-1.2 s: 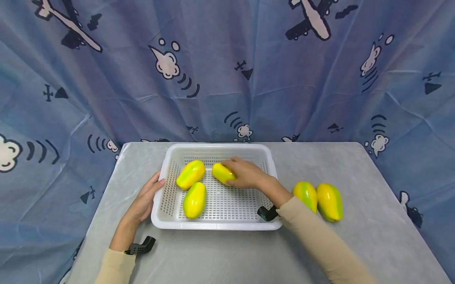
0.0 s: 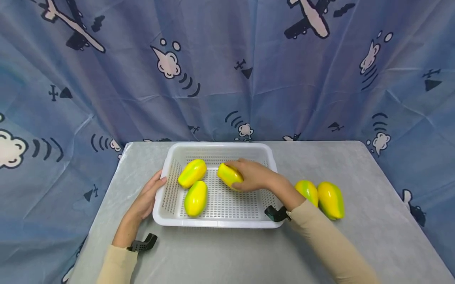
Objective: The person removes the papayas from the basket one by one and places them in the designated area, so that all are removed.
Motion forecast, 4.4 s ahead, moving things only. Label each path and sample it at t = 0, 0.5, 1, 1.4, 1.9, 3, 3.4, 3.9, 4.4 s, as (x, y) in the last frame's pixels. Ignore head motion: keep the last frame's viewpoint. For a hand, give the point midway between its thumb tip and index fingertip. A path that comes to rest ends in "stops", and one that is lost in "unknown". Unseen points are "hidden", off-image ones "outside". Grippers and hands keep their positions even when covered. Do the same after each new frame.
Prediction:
yellow-green papaya: (232, 177) (234, 176) (243, 172) (255, 169) (267, 169) (306, 170) (325, 175) (341, 183) (357, 189)
right hand: (235, 175) (237, 174) (248, 171) (261, 167) (274, 165) (315, 168) (334, 173) (349, 180) (363, 185)

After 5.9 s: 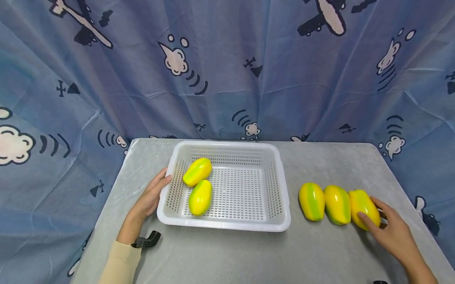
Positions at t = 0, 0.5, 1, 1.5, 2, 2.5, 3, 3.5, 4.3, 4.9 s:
right hand: (373, 201) (370, 202) (373, 202) (356, 191) (310, 180) (270, 175) (232, 180) (202, 197) (205, 196) (206, 195)

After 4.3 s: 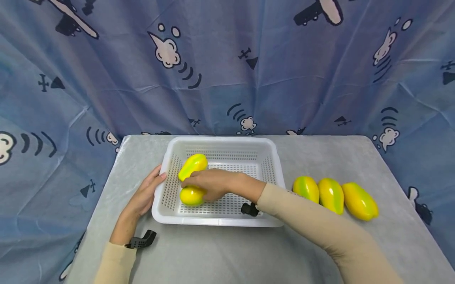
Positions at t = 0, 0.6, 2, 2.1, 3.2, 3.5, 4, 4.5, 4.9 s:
yellow-green papaya: (193, 195) (196, 193) (215, 171) (219, 168) (254, 148) (268, 143) (283, 144) (296, 147) (301, 152)
right hand: (201, 193) (202, 192) (221, 169) (225, 167) (265, 145) (279, 141) (293, 140) (306, 142) (311, 145)

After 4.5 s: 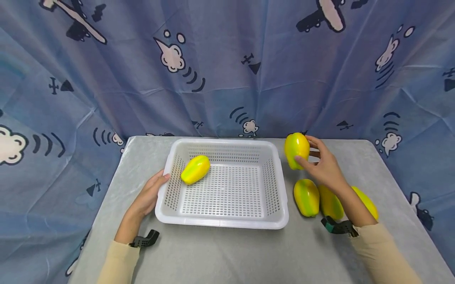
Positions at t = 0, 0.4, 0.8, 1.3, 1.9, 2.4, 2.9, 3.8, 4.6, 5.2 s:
yellow-green papaya: (297, 151) (302, 156) (304, 160) (306, 162) (307, 165) stops
right hand: (308, 146) (312, 149) (313, 153) (314, 155) (315, 159) (317, 157) (310, 148) (264, 148) (226, 162) (213, 168)

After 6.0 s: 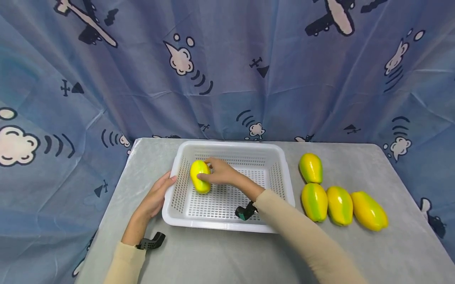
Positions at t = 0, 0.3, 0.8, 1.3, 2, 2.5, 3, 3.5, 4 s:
yellow-green papaya: (200, 177) (200, 178) (201, 179) (209, 176) (225, 171) (236, 169) (253, 159) (278, 154) (306, 150)
right hand: (209, 169) (207, 171) (206, 172) (213, 169) (231, 164) (243, 162) (262, 153) (288, 146) (318, 142)

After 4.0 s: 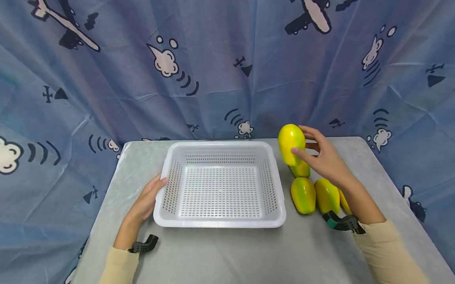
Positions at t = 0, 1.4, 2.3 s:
yellow-green papaya: (291, 145) (326, 154) (325, 162)
right hand: (302, 137) (335, 147) (331, 155)

